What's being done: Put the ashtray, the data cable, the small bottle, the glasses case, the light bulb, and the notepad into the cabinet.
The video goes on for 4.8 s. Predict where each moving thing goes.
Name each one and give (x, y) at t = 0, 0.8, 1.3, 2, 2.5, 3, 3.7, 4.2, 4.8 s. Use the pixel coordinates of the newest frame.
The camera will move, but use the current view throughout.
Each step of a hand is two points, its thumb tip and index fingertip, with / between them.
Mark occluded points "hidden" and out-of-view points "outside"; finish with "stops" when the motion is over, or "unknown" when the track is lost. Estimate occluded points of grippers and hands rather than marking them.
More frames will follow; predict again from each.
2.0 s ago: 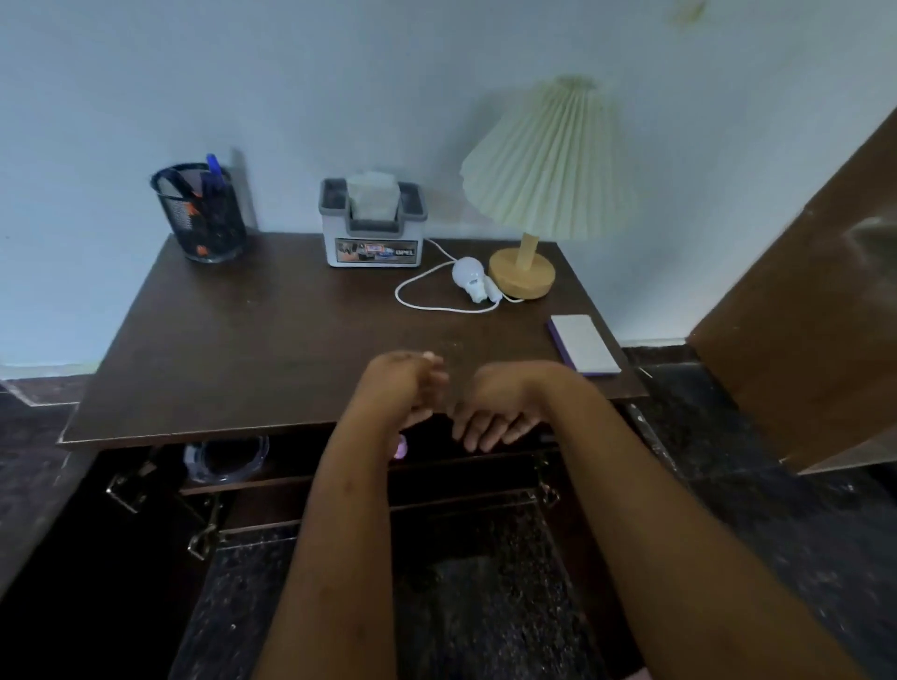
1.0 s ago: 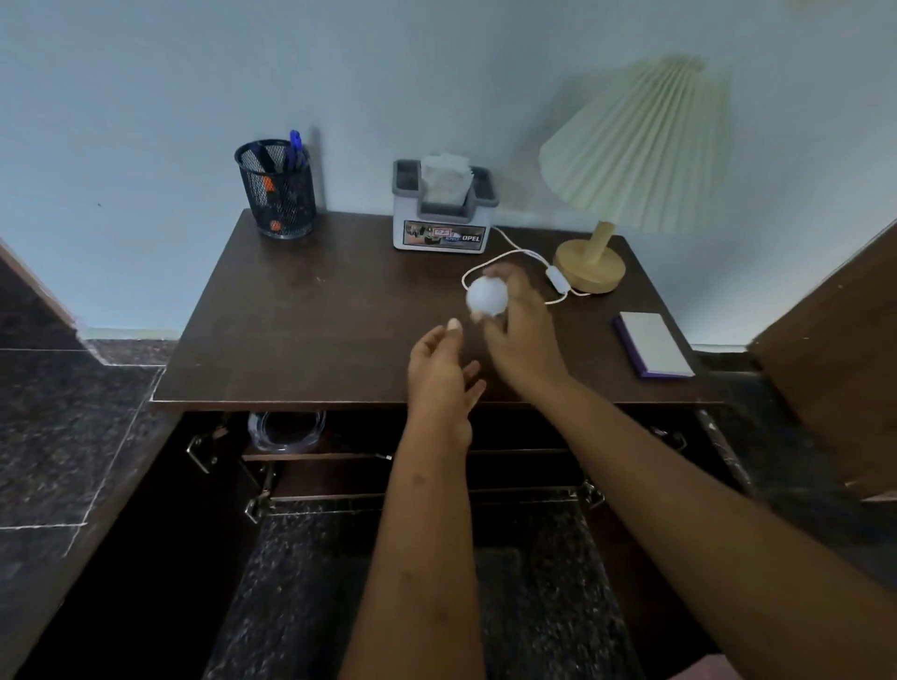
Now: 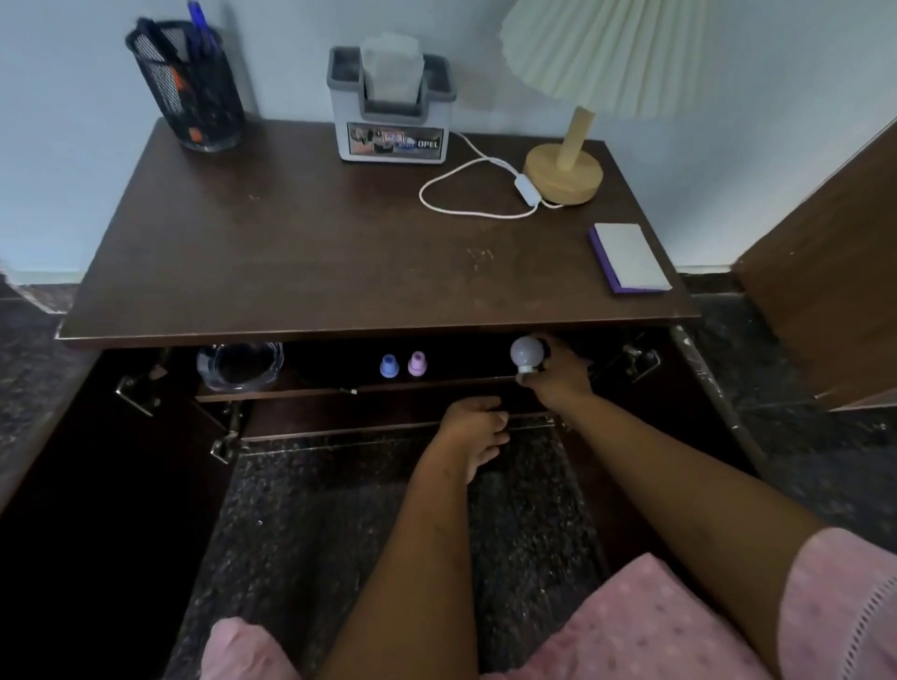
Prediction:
white and purple notepad: (629, 258) (629, 258) (629, 258) (600, 242) (444, 340) (477, 385) (491, 393) (481, 363) (473, 357)
left hand: (503, 417)/(499, 402) (492, 406)/(492, 396) (487, 400)/(488, 389) (477, 373)/(482, 360) (424, 314)/(470, 331) (477, 379)/(475, 362) (434, 394)/(429, 371) (467, 416)/(465, 380) (472, 415)/(483, 383)
right hand: (513, 374)/(533, 334) (508, 367)/(544, 333) (515, 373)/(538, 340) (574, 258)/(627, 235) (415, 364)/(449, 342) (477, 348)/(489, 304) (507, 395)/(503, 392) (480, 376)/(485, 370) (484, 366)/(496, 345)

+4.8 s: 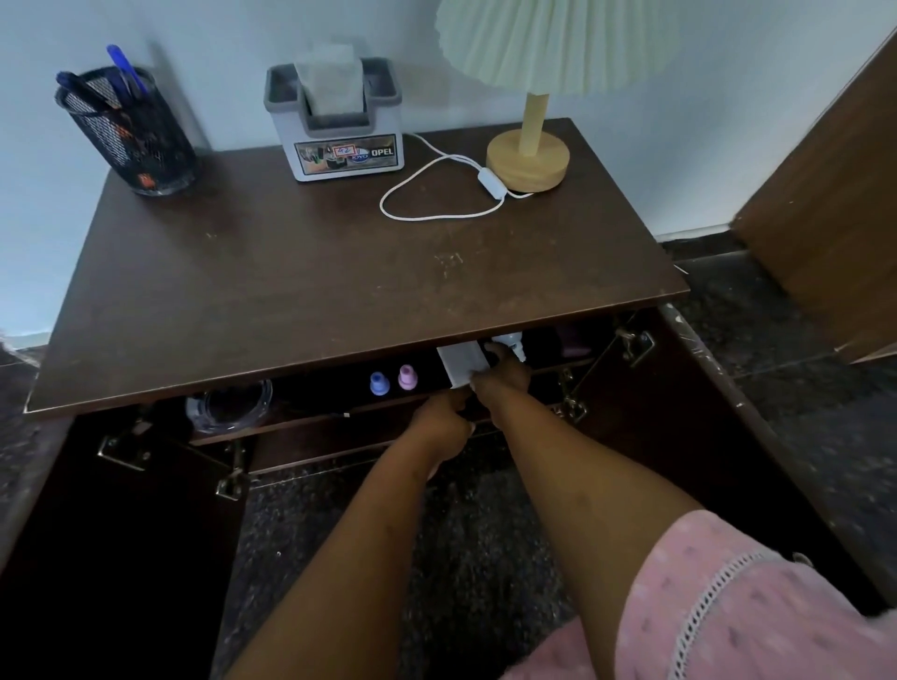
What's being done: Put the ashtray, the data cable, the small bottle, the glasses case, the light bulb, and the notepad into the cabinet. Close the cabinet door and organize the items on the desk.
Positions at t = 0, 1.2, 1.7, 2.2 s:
dark brown cabinet door: (694, 449) (651, 469) (603, 409) (558, 403)
left hand: (465, 424)/(475, 388) (723, 512)/(724, 487) (613, 564)/(603, 530) (474, 461)/(464, 454)
right hand: (475, 370)/(487, 346) (736, 453)/(735, 455) (601, 458)/(629, 439) (499, 404)/(550, 406)

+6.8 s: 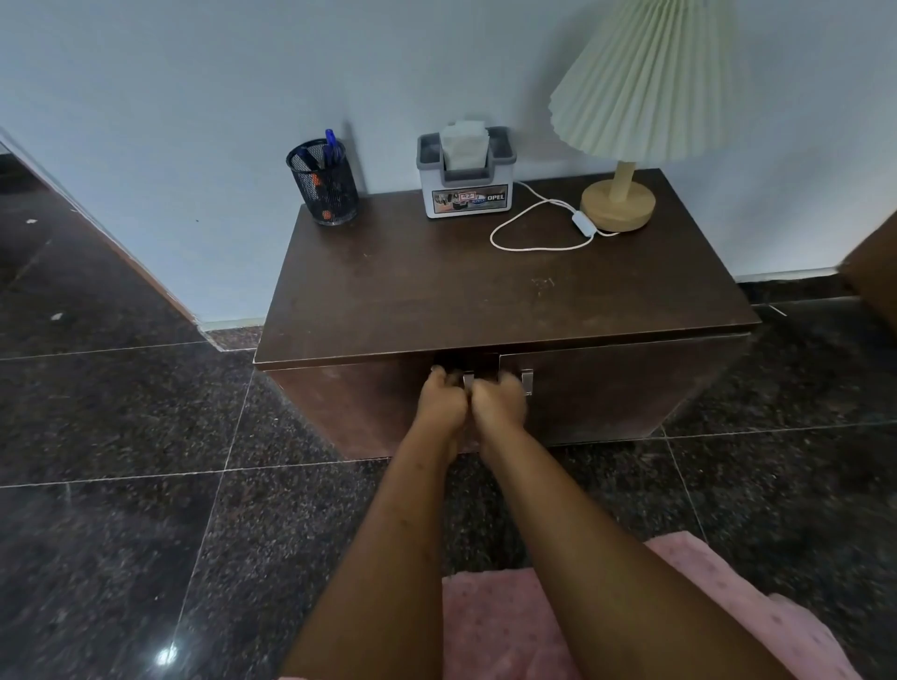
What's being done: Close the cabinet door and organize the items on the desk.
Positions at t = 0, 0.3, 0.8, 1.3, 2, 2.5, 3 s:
dark brown cabinet door: (610, 393) (609, 391) (609, 393) (576, 386) hidden hidden hidden
dark brown cabinet door: (371, 407) (372, 408) (381, 408) (418, 396) hidden hidden hidden
gray and white tissue box organizer: (467, 175) (467, 175) (467, 175) (467, 175) (433, 153) (429, 158) (432, 167)
left hand: (468, 383)/(464, 373) (481, 389)/(484, 370) (475, 398)/(472, 359) (404, 244)/(396, 220) (405, 186)/(395, 165) (283, 184)/(288, 198) (304, 186)/(316, 184)
right hand: (470, 385)/(481, 374) (472, 384)/(498, 362) (472, 378)/(491, 357) (499, 227)/(501, 197) (478, 159)/(478, 179) (468, 162)/(467, 166) (469, 177)/(467, 177)

